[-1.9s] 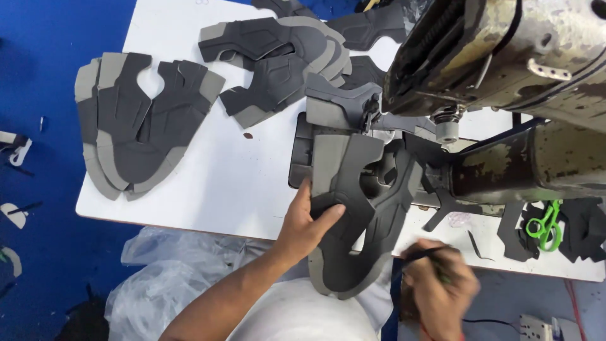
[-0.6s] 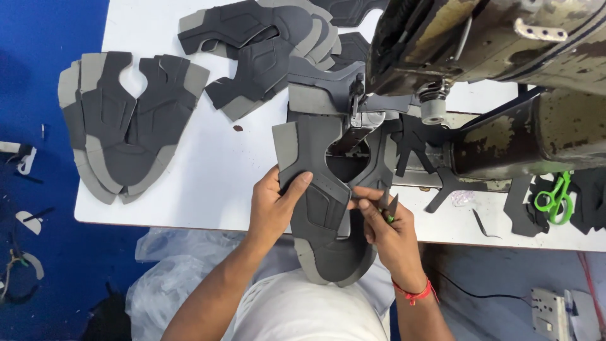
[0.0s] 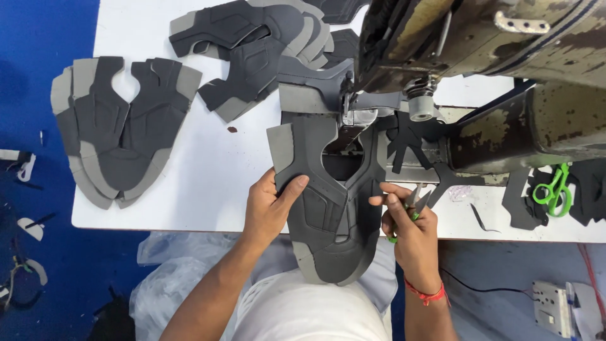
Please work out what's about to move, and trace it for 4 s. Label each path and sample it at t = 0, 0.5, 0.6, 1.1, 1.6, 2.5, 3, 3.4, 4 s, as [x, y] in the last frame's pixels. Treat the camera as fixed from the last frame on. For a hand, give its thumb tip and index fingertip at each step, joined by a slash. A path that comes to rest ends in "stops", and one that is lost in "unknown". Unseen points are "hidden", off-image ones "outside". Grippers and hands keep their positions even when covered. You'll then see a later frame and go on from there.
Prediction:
black and grey shoe upper: [331, 197] [329, 199] [328, 199] [330, 204] [329, 204] [355, 207] [352, 216] [350, 212] [346, 190]
green-handled thread snips: [413, 208] [398, 207] [395, 205] [376, 203] [378, 203] [400, 233] [400, 236] [398, 232] [396, 210]
left hand: [303, 178]/[304, 173] [307, 180]/[306, 172] [307, 180]/[306, 172] [312, 189]/[310, 179] [298, 181]/[299, 194] [334, 181]/[333, 160] [339, 190]/[336, 176] [338, 178]/[334, 169] [340, 143]/[337, 137]
right hand: [392, 198]/[384, 186] [376, 196]/[365, 188] [373, 196]/[361, 186] [345, 201]/[342, 188] [345, 200]/[345, 189] [369, 218]/[372, 205] [370, 224]/[373, 213] [366, 222]/[369, 211] [365, 202]/[368, 191]

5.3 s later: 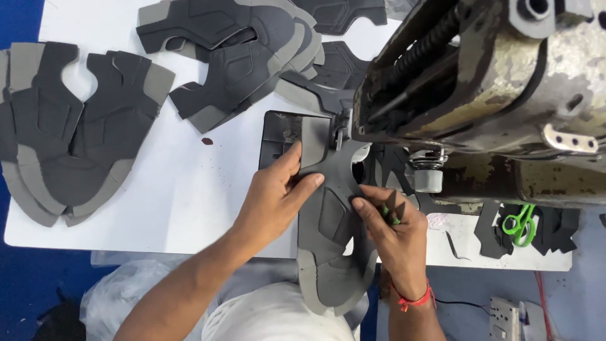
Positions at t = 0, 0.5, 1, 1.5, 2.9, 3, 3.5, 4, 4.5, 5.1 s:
black and grey shoe upper: [334, 213] [316, 191] [294, 194] [289, 186] [341, 179] [338, 178] [339, 175] [329, 193] [319, 251] [319, 251]
black and grey shoe upper: [317, 95] [317, 95] [317, 95] [317, 95] [317, 95] [317, 95] [317, 95] [317, 95] [229, 54] [126, 65]
green-handled thread snips: [391, 212] [377, 191] [369, 184] [368, 181] [420, 239] [417, 238] [408, 241] [453, 203] hidden hidden
left hand: [320, 178]/[311, 146] [318, 130]/[319, 103] [330, 152]/[320, 121] [327, 157]/[319, 119] [311, 158]/[298, 139] [308, 155]/[297, 135] [305, 148]/[302, 127] [188, 74]/[212, 75] [209, 106]/[200, 79] [218, 163]/[174, 152]
right hand: [357, 202]/[361, 191] [347, 181]/[354, 174] [337, 176]/[347, 170] [336, 174]/[347, 165] [380, 225]/[416, 192] [375, 223]/[414, 190] [368, 226]/[388, 204] [417, 190]/[431, 174] [501, 219]/[484, 197] [238, 203]/[270, 198]

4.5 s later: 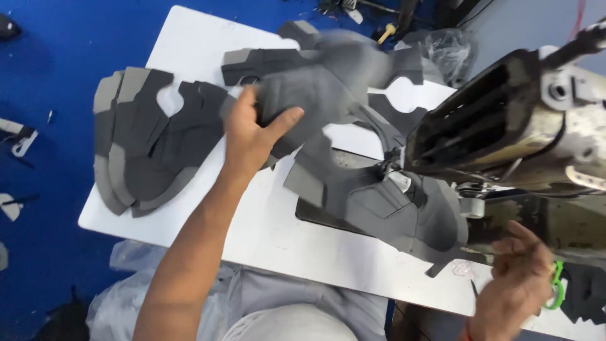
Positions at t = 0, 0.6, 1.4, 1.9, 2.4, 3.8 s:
black and grey shoe upper: [383, 204] [383, 204] [381, 203] [377, 196] [378, 186] [365, 173]
black and grey shoe upper: [317, 85] [260, 83] [329, 68] stops
green-handled thread snips: hidden hidden [426, 239] [432, 218] [437, 206] hidden
left hand: [303, 117]/[293, 100] [313, 152]/[290, 138] [381, 193]/[383, 181] [378, 193]/[379, 176] [381, 195]/[374, 156] [392, 215]/[368, 215]
right hand: [526, 250]/[510, 231] [310, 192]/[337, 192] [400, 220]/[414, 198] [403, 206]/[408, 187] [411, 192]/[416, 178] [418, 181]/[415, 185]

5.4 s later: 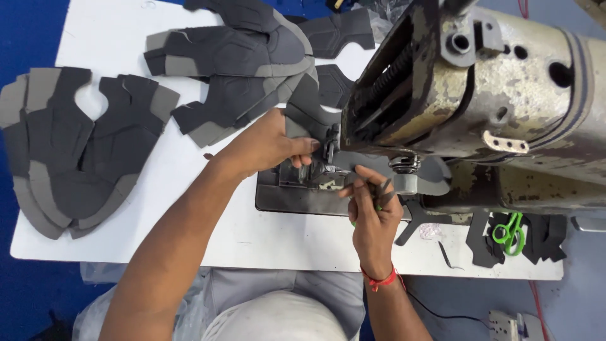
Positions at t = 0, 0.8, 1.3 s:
black and grey shoe upper: [327, 133] [345, 124] [345, 124]
green-handled thread snips: [383, 195] [346, 217] [349, 224]
right hand: [361, 183]/[358, 169] [334, 214]/[332, 207] [339, 218]/[335, 211]

